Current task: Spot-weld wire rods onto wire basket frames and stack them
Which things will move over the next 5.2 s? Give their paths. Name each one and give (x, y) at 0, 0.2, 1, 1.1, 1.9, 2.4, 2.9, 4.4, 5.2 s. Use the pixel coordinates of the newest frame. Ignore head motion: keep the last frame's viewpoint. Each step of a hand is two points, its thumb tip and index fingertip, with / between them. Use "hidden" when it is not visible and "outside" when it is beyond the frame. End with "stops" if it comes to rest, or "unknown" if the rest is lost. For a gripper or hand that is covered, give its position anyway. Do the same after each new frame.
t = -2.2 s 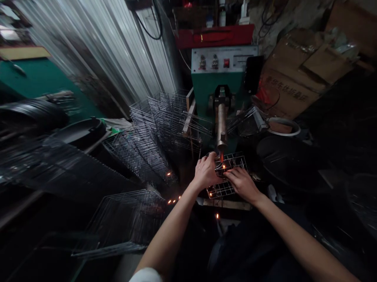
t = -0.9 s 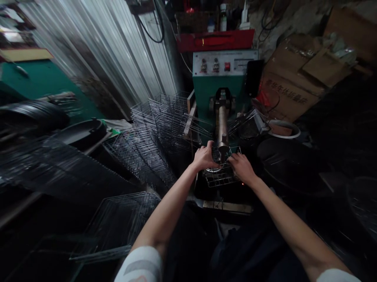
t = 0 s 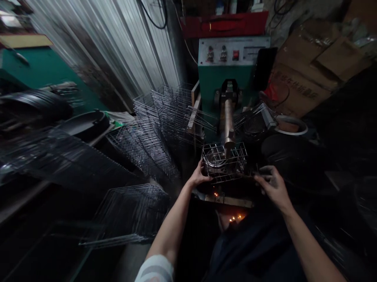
wire basket frame: (224, 161) (232, 184) (231, 181) (231, 179) (229, 173) (226, 167) (224, 162) (226, 160) (235, 169)
short wire rods: (261, 175) (255, 189) hidden hidden hidden hidden hidden hidden hidden
left hand: (213, 180)/(204, 158) (212, 196)/(204, 166) (225, 189)/(222, 151) (226, 187)/(221, 149) (224, 177)/(219, 141) (225, 168)/(218, 135) (222, 162)/(217, 130) (199, 151)/(198, 145) (225, 179)/(216, 173)
right hand: (255, 177)/(259, 172) (261, 194)/(253, 189) (236, 187)/(229, 182) (236, 185)/(229, 180) (233, 174)/(230, 169) (232, 164)/(233, 162) (234, 156)/(235, 159) (241, 141)/(243, 143) (243, 147)/(245, 148)

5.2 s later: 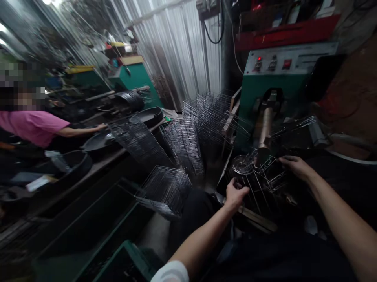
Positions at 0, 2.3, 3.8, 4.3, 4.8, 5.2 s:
wire basket frame: (264, 179) (258, 181) (251, 228) (251, 228) (257, 235) (263, 242)
left hand: (251, 184)/(242, 177) (170, 183)/(160, 177) (220, 129)/(218, 123) (223, 129)/(224, 127) unknown
right hand: (278, 158)/(280, 159) (275, 179)/(277, 178) unknown

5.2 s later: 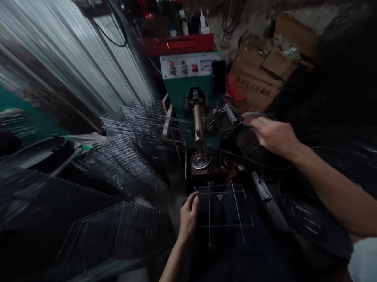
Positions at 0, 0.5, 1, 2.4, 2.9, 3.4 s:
wire basket frame: (224, 213) (227, 217) (224, 219) (217, 208) (244, 205) (220, 219)
left hand: (198, 197)/(200, 193) (191, 204)/(198, 198) (200, 213)/(197, 200) unknown
right hand: (255, 130)/(250, 126) (244, 189)/(241, 180) (247, 202)/(241, 188) (262, 250)/(243, 197) (244, 214)/(244, 173) (250, 202)/(244, 187)

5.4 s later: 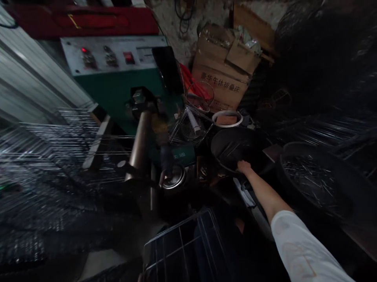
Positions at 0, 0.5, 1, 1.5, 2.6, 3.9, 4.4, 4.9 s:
wire basket frame: (183, 251) (183, 251) (183, 251) (208, 268) (208, 252) outside (182, 234) (190, 244)
long thin wire rods: (234, 150) (236, 153) (264, 144) (248, 259) hidden hidden hidden hidden
right hand: (234, 166)/(236, 163) (237, 164)/(240, 160) (274, 158)/(267, 160) outside/(239, 243) (236, 269)/(228, 244) outside (311, 184)/(312, 179) (285, 181)/(285, 178)

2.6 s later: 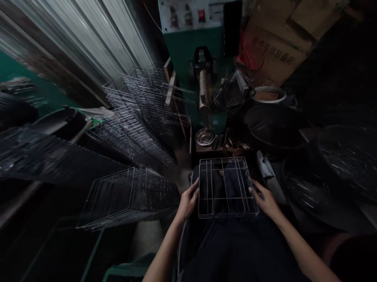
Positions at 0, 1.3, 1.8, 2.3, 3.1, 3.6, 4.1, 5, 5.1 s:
wire basket frame: (226, 186) (219, 195) (216, 162) (216, 176) (217, 176) (221, 175) (218, 175) (201, 158) (201, 158)
small bunch of short wire rods: hidden hidden hidden hidden (337, 163) (328, 159) (342, 155) (213, 148) (212, 148)
left hand: (200, 187)/(200, 178) (236, 184)/(245, 152) (225, 168)/(230, 141) (225, 176)/(228, 157) (223, 176)/(228, 154) (232, 181)/(231, 156) (227, 181)/(225, 159) (200, 161)/(197, 143) (199, 161)/(197, 143)
right hand: (250, 188)/(246, 178) (263, 219)/(258, 192) (341, 164)/(344, 161) (312, 159)/(313, 158) (323, 165)/(327, 168) (327, 163)/(322, 163) (331, 153)/(335, 157) (214, 155)/(206, 147) (214, 155)/(206, 147)

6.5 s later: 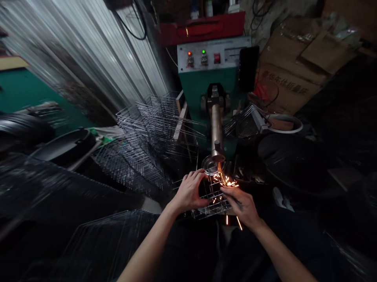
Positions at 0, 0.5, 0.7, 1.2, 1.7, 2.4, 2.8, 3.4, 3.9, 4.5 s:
wire basket frame: (206, 196) (207, 199) (205, 191) (205, 186) (206, 185) (206, 175) (203, 175) (222, 193) (246, 186) (243, 183)
small bunch of short wire rods: (233, 198) (234, 197) (232, 192) (230, 187) (230, 185) (231, 177) (249, 195) (247, 217) hidden hidden
left hand: (209, 202)/(208, 179) (208, 200)/(208, 176) (207, 195)/(208, 171) (207, 188)/(207, 167) (207, 186)/(208, 165) (208, 177)/(209, 157) (190, 190)/(179, 160) (205, 210)/(195, 178) (233, 203)/(218, 172) (232, 200)/(218, 170)
right hand: (226, 197)/(220, 190) (227, 195)/(221, 190) (225, 190)/(220, 187) (222, 183)/(218, 181) (222, 181)/(225, 185) (224, 174)/(223, 176) (243, 192)/(243, 191) (245, 220)/(232, 214) (235, 203)/(223, 198) (232, 197)/(221, 195)

